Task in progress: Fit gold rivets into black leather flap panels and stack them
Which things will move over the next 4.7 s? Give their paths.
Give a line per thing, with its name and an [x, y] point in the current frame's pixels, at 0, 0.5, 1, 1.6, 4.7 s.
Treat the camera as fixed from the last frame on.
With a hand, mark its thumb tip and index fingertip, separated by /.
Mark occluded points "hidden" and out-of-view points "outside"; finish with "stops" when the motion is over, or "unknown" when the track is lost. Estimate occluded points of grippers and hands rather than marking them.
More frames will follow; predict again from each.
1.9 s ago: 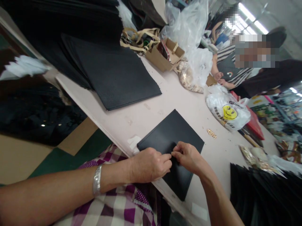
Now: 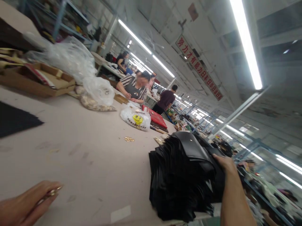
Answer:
black leather flap panel: [17, 121] [17, 121] [17, 121] outside [75, 183]
handful of gold rivets: hidden [41, 203] outside hidden hidden

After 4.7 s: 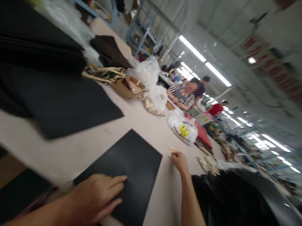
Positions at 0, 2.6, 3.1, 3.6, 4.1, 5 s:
black leather flap panel: [130, 173] [176, 160] [294, 216] hidden hidden hidden
handful of gold rivets: hidden hidden hidden [115, 198] [101, 181] outside
right hand: [171, 155]/[170, 157] [210, 165]/[213, 148] outside [173, 218]/[176, 196] [96, 188]/[98, 180] [79, 120]/[80, 121]

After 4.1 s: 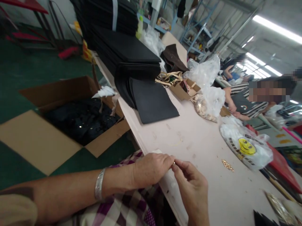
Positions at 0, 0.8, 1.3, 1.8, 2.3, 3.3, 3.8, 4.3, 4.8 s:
black leather flap panel: [153, 100] [153, 100] [152, 123] [150, 132] [150, 133] [233, 184] [195, 171] [192, 169] [190, 167]
handful of gold rivets: [173, 163] [131, 122] [127, 122] hidden hidden hidden hidden hidden hidden
left hand: [169, 168]/[174, 166] [140, 123]/[140, 122] [139, 122]/[139, 122] [139, 134]/[141, 131] [140, 133]/[137, 138] [192, 174]/[218, 178] [178, 190]/[190, 183] unknown
right hand: [174, 167]/[172, 161] [159, 114]/[157, 114] [152, 138]/[148, 140] [150, 131]/[151, 133] [147, 130]/[149, 130] unknown

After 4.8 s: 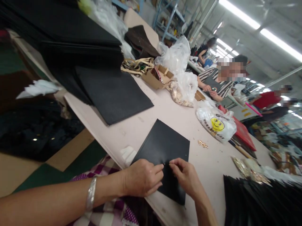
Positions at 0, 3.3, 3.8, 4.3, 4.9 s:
black leather flap panel: [164, 157] [269, 138] hidden hidden hidden
handful of gold rivets: hidden hidden hidden [160, 179] [95, 145]

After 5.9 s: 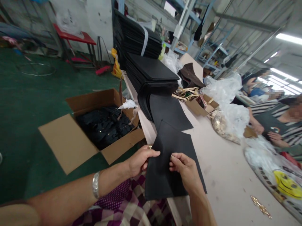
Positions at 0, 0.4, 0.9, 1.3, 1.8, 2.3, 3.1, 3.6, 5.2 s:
black leather flap panel: [172, 162] [170, 162] [178, 156] [212, 182] [202, 183] [201, 183] [200, 183] [196, 180] [197, 203]
handful of gold rivets: [150, 148] [151, 149] [159, 156] [200, 206] [192, 207] [192, 207] [192, 211] hidden [168, 170]
left hand: [161, 154]/[156, 160] [162, 154]/[158, 159] [175, 163]/[176, 162] [190, 199]/[214, 200] [196, 207]/[201, 205] [195, 205]/[197, 206] [196, 212]/[195, 205] [195, 213]/[192, 208] [179, 174]/[178, 173]
right hand: [171, 156]/[171, 157] [170, 156]/[170, 157] [181, 156]/[186, 154] unknown

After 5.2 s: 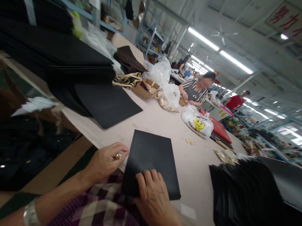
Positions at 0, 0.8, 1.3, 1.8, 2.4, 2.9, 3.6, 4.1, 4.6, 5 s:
black leather flap panel: [151, 164] [290, 151] hidden hidden hidden hidden hidden hidden hidden hidden
black leather flap panel: [109, 104] [109, 104] [109, 104] [109, 104] [109, 104] [109, 104] [111, 119] [115, 146] [116, 146] [120, 146]
handful of gold rivets: [118, 156] hidden hidden [155, 167] [140, 158] [117, 150] [78, 137] [82, 145] [84, 145] [91, 147]
right hand: [132, 204]/[137, 178] outside unknown

